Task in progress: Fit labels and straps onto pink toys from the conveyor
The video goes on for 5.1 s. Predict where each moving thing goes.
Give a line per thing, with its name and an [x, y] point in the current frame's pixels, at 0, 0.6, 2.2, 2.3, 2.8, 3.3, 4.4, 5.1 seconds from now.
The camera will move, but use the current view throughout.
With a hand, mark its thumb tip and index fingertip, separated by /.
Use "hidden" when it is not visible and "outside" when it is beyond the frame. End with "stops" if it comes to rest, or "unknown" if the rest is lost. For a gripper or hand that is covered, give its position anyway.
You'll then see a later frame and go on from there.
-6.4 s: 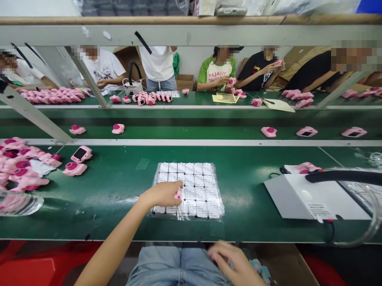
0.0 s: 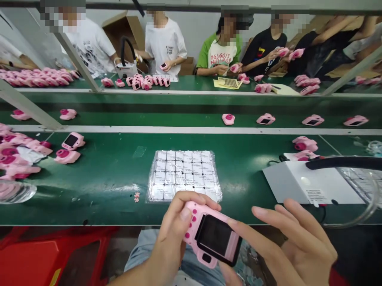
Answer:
pink toy camera: [207, 234] [209, 231] [166, 117] stops
pink toy camera: [266, 119] [266, 119] [266, 119] [266, 119] [248, 114] [210, 124] [184, 221] [195, 238]
left hand: [189, 206]/[205, 207] [214, 228]/[206, 214] [168, 116]/[168, 116] [170, 124]/[169, 123] [171, 132]/[171, 133] [178, 142]/[177, 128] [184, 235]/[190, 198] [199, 267]/[203, 228]

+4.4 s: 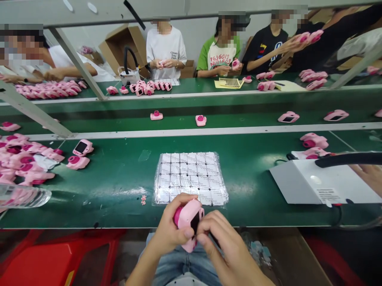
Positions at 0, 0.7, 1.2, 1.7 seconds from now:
pink toy camera: [189, 222] [201, 240] [201, 233] [188, 221]
left hand: [190, 235]/[195, 199] [207, 269]/[210, 230] [204, 255]/[207, 241] [180, 210]/[187, 197]
right hand: [204, 231]/[202, 242] [236, 238]/[236, 249] unknown

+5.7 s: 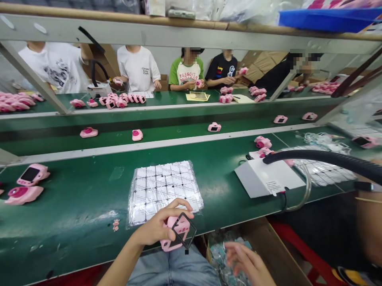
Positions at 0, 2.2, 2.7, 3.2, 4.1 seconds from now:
pink toy camera: [174, 233] hidden hidden [163, 218] [157, 225]
black-framed screen cover: [184, 231] hidden hidden [182, 224] [151, 231]

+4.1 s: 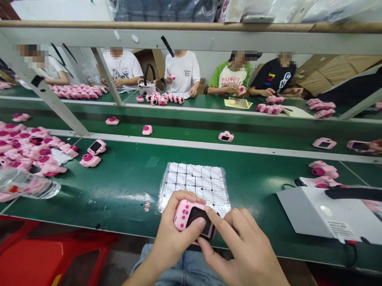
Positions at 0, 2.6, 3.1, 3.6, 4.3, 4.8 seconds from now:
pink toy camera: [193, 220] [180, 129] stops
pink toy camera: [226, 137] hidden [206, 137] [222, 213] [218, 228] [212, 228]

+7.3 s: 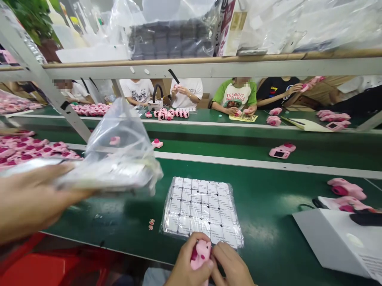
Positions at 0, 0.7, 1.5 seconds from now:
pink toy camera: [201, 254] [207, 258] [212, 262]
left hand: [216, 266]/[210, 245] [217, 257]/[215, 244] [216, 252]/[216, 241]

